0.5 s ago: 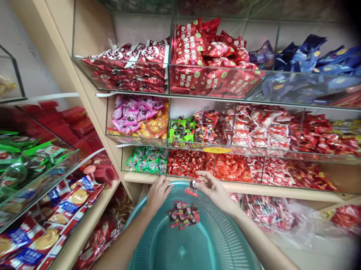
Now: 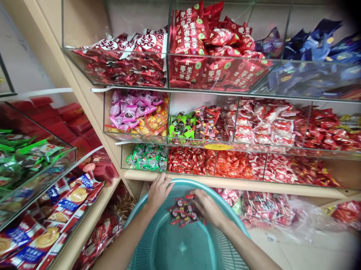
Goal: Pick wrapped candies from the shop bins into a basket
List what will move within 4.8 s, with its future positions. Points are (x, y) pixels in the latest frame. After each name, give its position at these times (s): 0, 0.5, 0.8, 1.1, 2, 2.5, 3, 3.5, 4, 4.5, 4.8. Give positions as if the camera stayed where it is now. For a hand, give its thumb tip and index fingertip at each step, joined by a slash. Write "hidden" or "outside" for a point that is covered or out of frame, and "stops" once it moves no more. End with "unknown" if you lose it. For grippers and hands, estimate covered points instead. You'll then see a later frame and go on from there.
teal plastic basket: (186, 237) (186, 226) (185, 220) (185, 215) (188, 235) (185, 230) (185, 218) (184, 214) (184, 215) (186, 220) (185, 220)
red and black wrapped candy: (193, 201) (201, 226) (201, 226) (201, 226) (201, 226) hidden hidden hidden hidden hidden hidden
red and black wrapped candy: hidden hidden hidden hidden (194, 176) (187, 202) hidden hidden hidden hidden hidden
right hand: (194, 201)/(189, 197) (197, 209)/(190, 204) (202, 160)/(197, 157) (201, 128)/(201, 122) (201, 183)/(198, 172) (188, 204)/(186, 201) (196, 190)/(191, 185) (198, 132)/(199, 132) (197, 133)/(198, 132) (204, 128)/(204, 126) (199, 129)/(201, 131)

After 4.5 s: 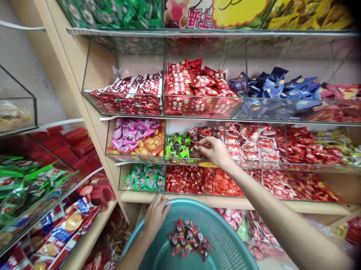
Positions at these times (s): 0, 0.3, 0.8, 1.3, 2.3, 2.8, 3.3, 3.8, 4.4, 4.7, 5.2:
teal plastic basket: (187, 249) (187, 249) (190, 264) (189, 269) (189, 253) (189, 254) outside outside outside (187, 259) (185, 246)
red and black wrapped candy: (195, 149) (193, 153) (196, 150) (191, 216) hidden hidden hidden hidden hidden hidden hidden
red and black wrapped candy: hidden hidden hidden hidden (204, 148) (201, 147) (198, 166) (182, 224) hidden hidden hidden
left hand: (170, 204)/(169, 203) (170, 204)/(170, 203) (170, 204)/(170, 203) (170, 205)/(170, 204) (171, 205)/(170, 205) (170, 204)/(170, 206) (172, 204)/(169, 205) (174, 207)/(170, 205) (170, 210)/(164, 212) (184, 203)/(175, 206) (181, 207)/(174, 208)
right hand: (199, 148)/(199, 147) (194, 149)/(196, 151) (200, 151)/(198, 146) (193, 217)/(187, 214) (202, 155)/(203, 153) (200, 148)/(205, 145) (195, 171)/(196, 163) (180, 227)/(178, 218) (166, 242)/(166, 237) (164, 245)/(162, 232) (170, 236)/(169, 231)

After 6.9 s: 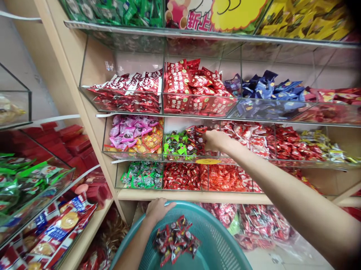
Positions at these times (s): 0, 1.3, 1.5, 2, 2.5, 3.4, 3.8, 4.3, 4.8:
teal plastic basket: (182, 251) (179, 253) (181, 247) (182, 245) (182, 246) (184, 265) (183, 266) (182, 254) (183, 249)
red and black wrapped candy: (204, 138) (170, 219) hidden hidden hidden hidden hidden hidden hidden
red and black wrapped candy: hidden hidden hidden hidden hidden (199, 149) (177, 214) (174, 213) hidden
right hand: (210, 147)/(205, 144) (173, 223)/(165, 217) (182, 182)/(176, 179) (199, 154)/(203, 153) (197, 153)/(202, 152) (195, 150)/(204, 153) (174, 217)/(179, 216) (174, 216)/(175, 211) (200, 148)/(201, 147)

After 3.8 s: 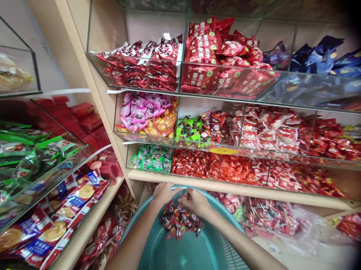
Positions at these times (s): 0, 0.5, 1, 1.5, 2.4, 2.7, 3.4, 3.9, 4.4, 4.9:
teal plastic basket: (186, 241) (186, 231) (187, 228) (186, 226) (187, 227) (187, 233) (187, 243) (187, 242) (187, 225) (188, 222)
red and black wrapped candy: hidden hidden hidden hidden hidden (216, 128) (191, 202) (186, 204) hidden hidden
right hand: (181, 200)/(185, 199) (181, 199)/(181, 195) (216, 134)/(217, 134) (217, 147)/(214, 137) (213, 145)/(214, 136) (217, 138)/(218, 132) (191, 202)/(192, 199) (189, 211)/(188, 203) (202, 151)/(202, 151) (206, 125)/(205, 120)

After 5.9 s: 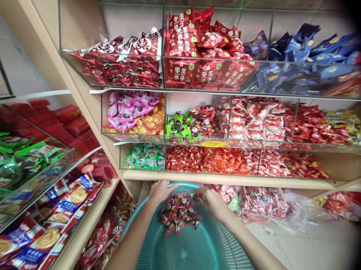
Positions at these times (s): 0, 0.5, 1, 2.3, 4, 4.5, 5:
teal plastic basket: (186, 240) (184, 234) (184, 220) (189, 241) (184, 230) (186, 234) (185, 220)
red and black wrapped candy: (198, 197) (196, 207) hidden hidden hidden hidden hidden
red and black wrapped candy: hidden hidden hidden (196, 161) (203, 235) hidden hidden
red and black wrapped candy: hidden hidden hidden hidden (197, 149) (201, 194) (205, 229)
right hand: (200, 196)/(195, 193) (202, 212)/(196, 203) (196, 173)/(200, 179) (197, 166)/(198, 164) (199, 153)/(196, 156) unknown

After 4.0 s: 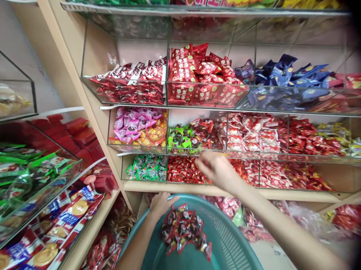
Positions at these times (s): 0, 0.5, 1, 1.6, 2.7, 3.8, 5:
teal plastic basket: (187, 247) (188, 252) (188, 235) (188, 234) (193, 261) (189, 235) (191, 249)
red and black wrapped candy: (199, 160) (204, 206) (209, 246) (209, 246) (209, 246) hidden hidden
red and black wrapped candy: hidden hidden hidden (200, 138) (207, 210) (208, 229) (208, 229)

